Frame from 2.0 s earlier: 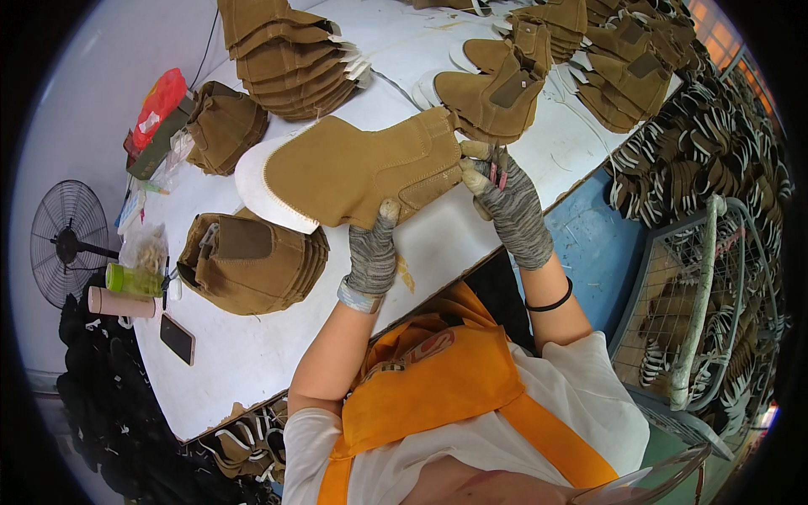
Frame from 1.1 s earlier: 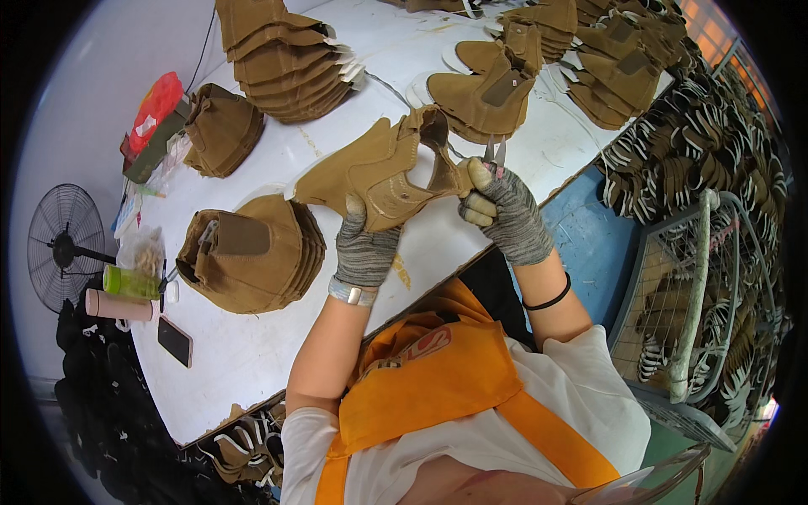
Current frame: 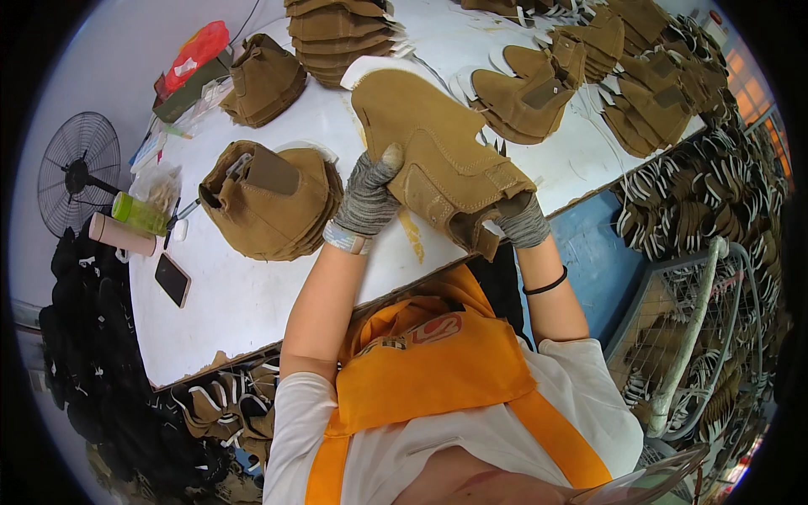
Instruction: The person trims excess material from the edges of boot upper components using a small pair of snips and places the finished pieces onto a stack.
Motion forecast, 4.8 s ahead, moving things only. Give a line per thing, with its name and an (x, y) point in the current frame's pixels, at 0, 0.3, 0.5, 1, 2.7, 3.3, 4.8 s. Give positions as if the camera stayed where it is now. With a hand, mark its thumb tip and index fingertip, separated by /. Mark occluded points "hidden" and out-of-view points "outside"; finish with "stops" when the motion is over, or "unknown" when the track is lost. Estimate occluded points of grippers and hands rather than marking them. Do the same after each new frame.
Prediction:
tan suede boot upper: (436, 158) (423, 142) (417, 130) (244, 112) (262, 196) (273, 188) (264, 190)
tan suede boot upper: (265, 78) (265, 78) (265, 78) (265, 78) (265, 78) (263, 85) (435, 116)
small thread snips: (516, 144) (512, 138) (517, 128) hidden (284, 150) hidden hidden
left hand: (391, 149)/(411, 127) (369, 134)/(394, 117) (363, 131)/(389, 129) (173, 165)/(186, 135) (207, 185)/(217, 171) (282, 199)/(225, 170) (179, 255)/(156, 266)
right hand: (474, 181)/(469, 153) (484, 145)/(477, 127) (473, 148)/(481, 115) (325, 85)/(319, 89) (241, 154)/(250, 139) (271, 59)/(259, 46) (457, 94)/(459, 78)

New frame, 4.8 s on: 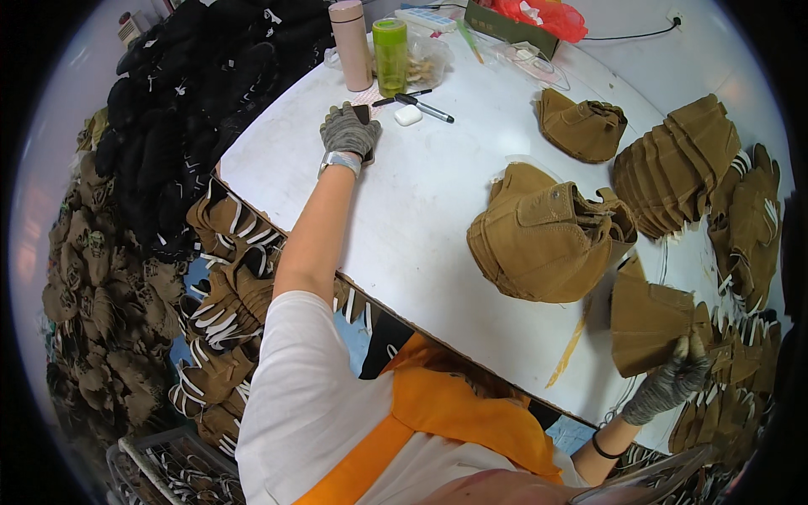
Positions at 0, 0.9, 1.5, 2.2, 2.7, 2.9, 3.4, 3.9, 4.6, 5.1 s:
tan suede boot upper: (654, 322) (613, 324) stops
small thread snips: hidden (450, 234) (412, 136) (395, 132) (396, 119) (403, 124) (423, 138) (524, 346) (517, 343) (515, 344)
left hand: (375, 124)/(344, 102) (311, 171)/(297, 154) (315, 177)/(301, 159) (315, 179)/(315, 164) (318, 179)/(315, 164) (318, 180)/(315, 165) (324, 180)/(313, 158) (332, 182)/(312, 157) (371, 147)/(335, 114) (377, 138)/(333, 109)
right hand: (684, 345)/(693, 336) (430, 239)/(427, 231) (397, 137)/(401, 136) (384, 136)/(380, 132) (386, 123)/(380, 116) (379, 129)/(373, 126) (406, 149)/(402, 143) (515, 349)/(503, 338) (500, 351)/(491, 342) (499, 347)/(491, 337)

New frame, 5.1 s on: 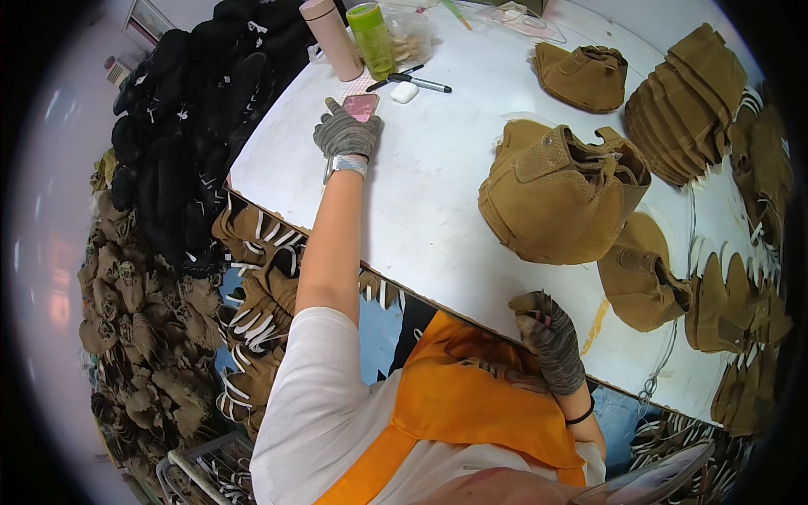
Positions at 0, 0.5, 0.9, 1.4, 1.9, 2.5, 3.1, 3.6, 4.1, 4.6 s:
small thread snips: (540, 313) (541, 307) (543, 308) (577, 317) (584, 314) (624, 363) (680, 373) (648, 335) (669, 329) (686, 308)
left hand: (376, 122)/(327, 103) (376, 123)/(327, 103) (376, 119)/(327, 98) (450, 299)/(468, 230) (410, 235)/(493, 192) (490, 292)/(555, 257) (564, 371)/(573, 362) (604, 334)/(603, 330) (621, 343)/(613, 344) (608, 333)/(604, 329)
right hand: (523, 317)/(514, 307) (523, 315)/(512, 304) (523, 315)/(514, 304) (561, 322)/(560, 293) (558, 295)/(553, 276) (601, 359)/(605, 349) (673, 348)/(692, 340) (617, 330)/(632, 327) (660, 313)/(669, 304) (681, 293)/(685, 283)

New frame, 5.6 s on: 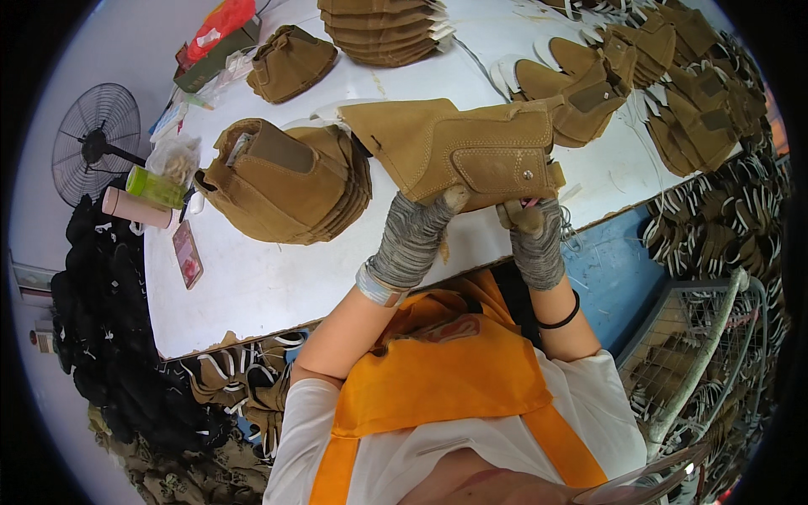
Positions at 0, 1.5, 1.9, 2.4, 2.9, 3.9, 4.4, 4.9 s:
tan suede boot upper: (461, 151) (466, 141) (426, 135) (429, 145) (428, 147) (428, 143) (433, 142) (463, 130)
small thread snips: (530, 203) hidden hidden hidden (502, 225) (507, 172) (545, 163) (570, 169)
left hand: (459, 188)/(454, 162) (459, 204)/(413, 137) (480, 232)/(425, 149) (454, 214)/(435, 165) (451, 218)/(432, 161) (414, 153)/(392, 129) (371, 123)/(396, 109) (395, 146)/(434, 142)
right hand: (535, 181)/(519, 185) (478, 210)/(516, 182) (455, 220)/(481, 177) (510, 217)/(503, 196) (509, 225)/(495, 204) (494, 165)/(496, 142) (539, 169)/(521, 166) (572, 144)/(561, 138)

